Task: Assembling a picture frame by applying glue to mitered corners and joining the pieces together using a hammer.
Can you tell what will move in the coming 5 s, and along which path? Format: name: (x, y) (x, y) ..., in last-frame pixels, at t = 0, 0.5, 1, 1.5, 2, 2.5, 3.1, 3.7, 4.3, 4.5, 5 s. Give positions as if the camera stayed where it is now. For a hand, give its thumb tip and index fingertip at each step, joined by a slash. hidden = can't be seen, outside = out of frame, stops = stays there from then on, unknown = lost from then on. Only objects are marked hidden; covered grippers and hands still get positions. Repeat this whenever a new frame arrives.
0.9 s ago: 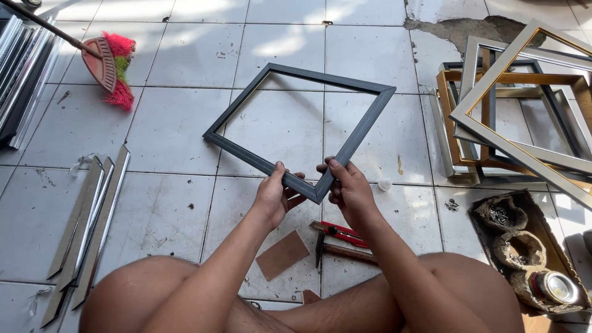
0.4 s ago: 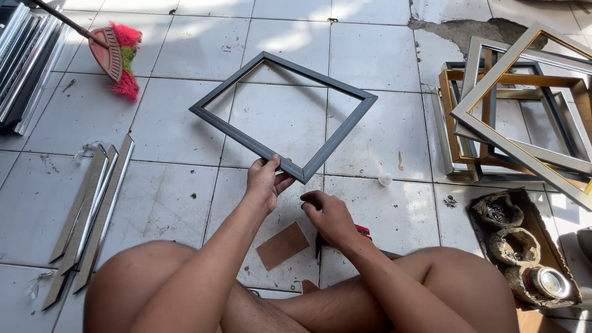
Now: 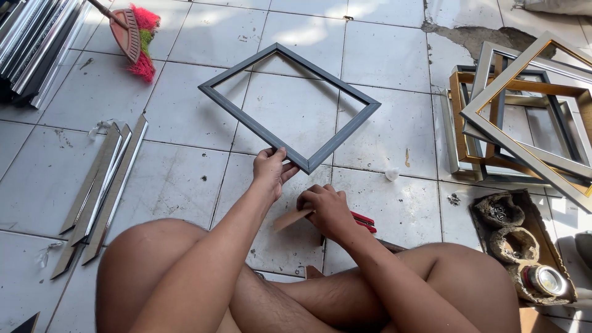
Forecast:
brown rectangular cardboard piece: (292, 218) (325, 179) (325, 187) stops
red utility knife: (362, 221) (362, 221) (362, 221) (362, 221) (362, 221) (362, 221) (362, 221) (362, 221) (362, 221) (362, 221) (337, 211)
left hand: (282, 147)/(276, 149) (296, 157)/(284, 155) (312, 196)/(316, 165) (311, 208)/(313, 176) (313, 210)/(319, 182) (312, 210)/(318, 182) (312, 203)/(308, 173) (312, 211)/(317, 184) stops
right hand: (302, 212)/(301, 202) (337, 190)/(341, 165) (338, 198)/(336, 182) (335, 194)/(333, 179) (482, 155)/(483, 156) (457, 196)/(456, 190) (413, 165)/(415, 160) (324, 171)/(321, 166) (323, 175)/(320, 170) (323, 176)/(320, 170) (338, 217)/(337, 205)

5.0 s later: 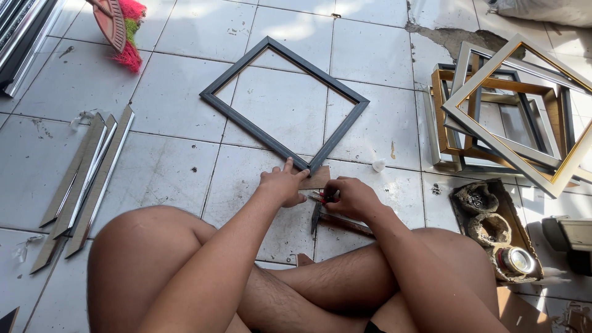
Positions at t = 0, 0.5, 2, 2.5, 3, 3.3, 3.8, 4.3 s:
red utility knife: (327, 197) (367, 193) stops
small hammer with wooden handle: (339, 223) (336, 217) (321, 173) (321, 173) (319, 170) (325, 160) (320, 173) (318, 171)
right hand: (328, 204)/(327, 193) (349, 233)/(345, 215) (331, 176)/(324, 155) (329, 178)/(321, 159) (327, 177)/(319, 156) (328, 175)/(325, 153) (327, 178)/(321, 157) (327, 180)/(319, 161)

